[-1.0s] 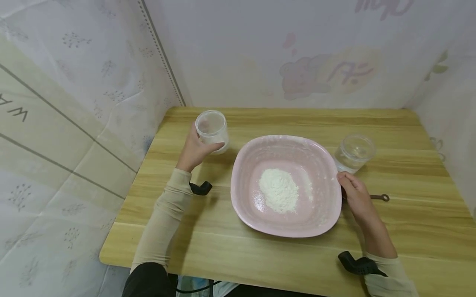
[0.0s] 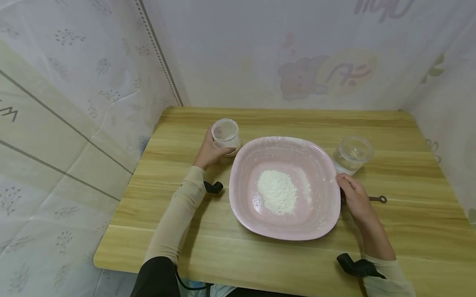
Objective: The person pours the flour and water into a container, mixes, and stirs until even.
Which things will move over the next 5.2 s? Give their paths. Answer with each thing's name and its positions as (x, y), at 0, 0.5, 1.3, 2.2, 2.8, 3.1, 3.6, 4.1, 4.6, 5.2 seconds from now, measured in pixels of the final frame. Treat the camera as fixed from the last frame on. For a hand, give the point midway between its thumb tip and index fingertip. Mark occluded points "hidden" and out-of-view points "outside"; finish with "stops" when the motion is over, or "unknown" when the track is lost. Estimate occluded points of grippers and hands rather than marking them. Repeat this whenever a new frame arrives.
left hand: (222, 136) (217, 145) (227, 173) (231, 172) stops
right hand: (329, 182) (330, 182) (330, 178) (372, 160) (353, 157) (348, 155) (346, 155) (346, 155) (352, 151) (350, 148)

